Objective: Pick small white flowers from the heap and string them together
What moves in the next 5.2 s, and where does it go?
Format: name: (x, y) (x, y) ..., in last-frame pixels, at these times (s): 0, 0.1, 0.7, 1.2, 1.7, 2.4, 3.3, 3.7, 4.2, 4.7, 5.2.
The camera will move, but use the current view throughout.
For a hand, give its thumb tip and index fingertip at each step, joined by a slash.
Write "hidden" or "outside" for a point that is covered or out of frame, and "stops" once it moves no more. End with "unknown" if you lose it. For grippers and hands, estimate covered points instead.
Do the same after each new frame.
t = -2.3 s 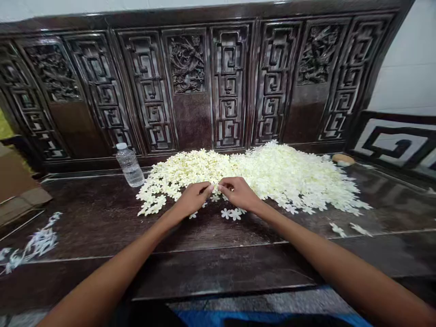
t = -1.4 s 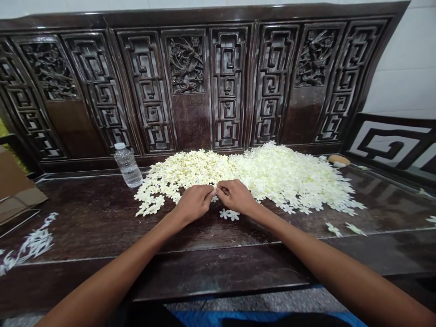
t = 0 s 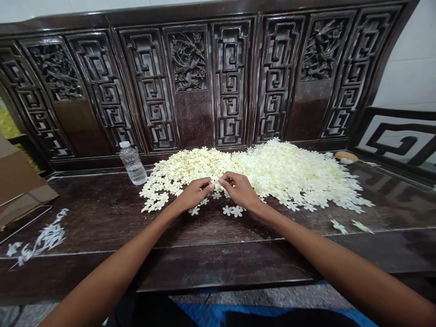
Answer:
right hand: (219, 180)/(220, 185) (218, 182)/(220, 186) (217, 182)/(223, 192) (221, 180)/(231, 189) (218, 183)/(227, 191) (220, 182)/(227, 190) (219, 181)/(227, 191) (222, 177)/(225, 187) (221, 177)/(224, 188) (221, 179)/(231, 188) (220, 183)/(224, 191)

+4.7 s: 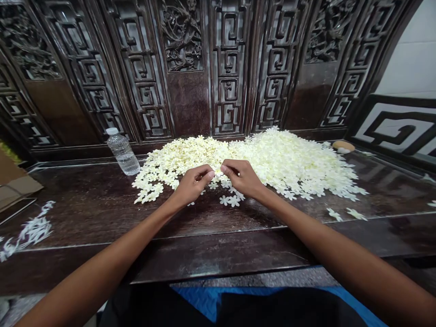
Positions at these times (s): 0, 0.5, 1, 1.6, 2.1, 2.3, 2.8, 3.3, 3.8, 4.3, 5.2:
left hand: (216, 172)/(210, 181) (212, 169)/(207, 177) (217, 172)/(211, 181) (215, 170)/(208, 181) (217, 173)/(213, 182) (218, 174)/(212, 174) (219, 175)/(220, 170) (221, 175)/(218, 171) stops

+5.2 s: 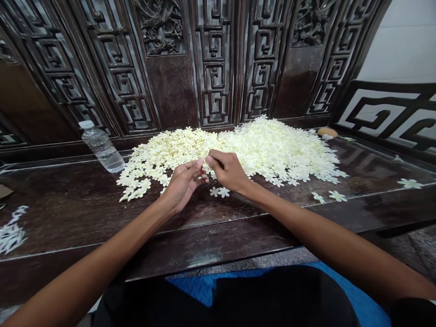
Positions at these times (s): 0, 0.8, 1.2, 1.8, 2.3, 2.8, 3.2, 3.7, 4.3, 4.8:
small white flower bunch: (206, 164) (207, 164) (206, 164) (206, 163) (206, 163) (204, 162) (203, 162) (195, 162) (203, 165) (203, 165)
left hand: (206, 160)/(207, 166) (208, 162)/(209, 165) (207, 159)/(208, 164) (206, 159)/(206, 165) (207, 159)/(207, 164) (206, 158)/(199, 164) (206, 157)/(199, 164) (201, 156)/(195, 165) (205, 158)/(200, 168) (204, 158)/(199, 166)
right hand: (206, 157)/(215, 168) (205, 156)/(216, 166) (205, 155)/(216, 166) (205, 153)/(215, 167) (206, 152)/(213, 168) (204, 154)/(212, 167) (205, 154)/(214, 167) (224, 133)/(221, 150) (203, 159)/(211, 168) (204, 157)/(211, 168)

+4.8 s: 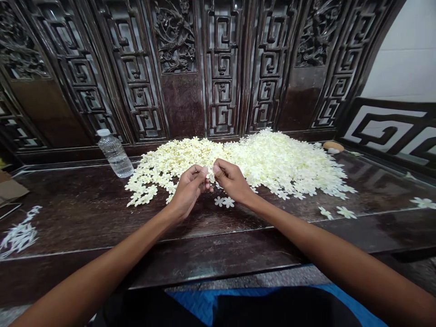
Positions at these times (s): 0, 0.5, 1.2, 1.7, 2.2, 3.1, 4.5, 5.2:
left hand: (212, 168)/(206, 176) (206, 171)/(201, 176) (213, 173)/(206, 178) (209, 170)/(199, 177) (208, 169)/(200, 176) (208, 170)/(203, 175) (218, 224)/(214, 224) (211, 171)/(203, 179)
right hand: (212, 167)/(218, 177) (213, 165)/(221, 174) (208, 169)/(216, 177) (206, 172)/(214, 178) (207, 168)/(214, 179) (205, 173)/(204, 172) (236, 159)/(227, 149) (208, 171)/(212, 178)

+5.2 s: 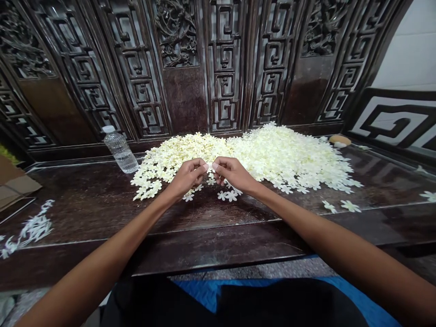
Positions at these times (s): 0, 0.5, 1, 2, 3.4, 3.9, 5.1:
left hand: (213, 165)/(206, 173) (210, 159)/(204, 173) (210, 159)/(206, 170) (210, 162)/(205, 173) (207, 170)/(204, 165) (211, 163)/(207, 170) (205, 160)/(202, 171)
right hand: (211, 165)/(215, 173) (211, 163)/(217, 173) (208, 167)/(206, 156) (208, 168)/(212, 170) (209, 169)/(207, 167) (212, 167)/(212, 171) (205, 172)/(204, 169)

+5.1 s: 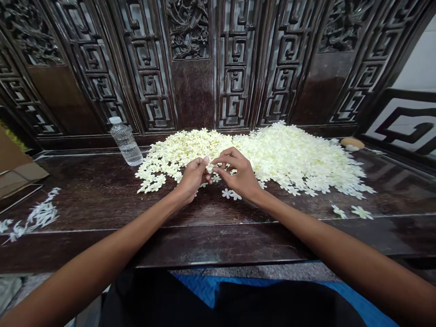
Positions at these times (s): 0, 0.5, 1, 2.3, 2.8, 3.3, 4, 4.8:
small white flower bunch: (210, 168) (207, 164) (216, 167) stops
left hand: (212, 156)/(208, 167) (209, 155)/(205, 165) (217, 158)/(212, 168) (217, 165)/(213, 170) (221, 164)/(217, 169) (220, 165)/(213, 169) (223, 166)/(211, 170) (223, 164)/(218, 172)
right hand: (212, 168)/(211, 166) (222, 160)/(226, 156) (213, 163)/(221, 169) (218, 162)/(223, 167) (223, 162)/(216, 148) (216, 165)/(216, 162) (215, 165)/(217, 164) (216, 160)/(222, 167)

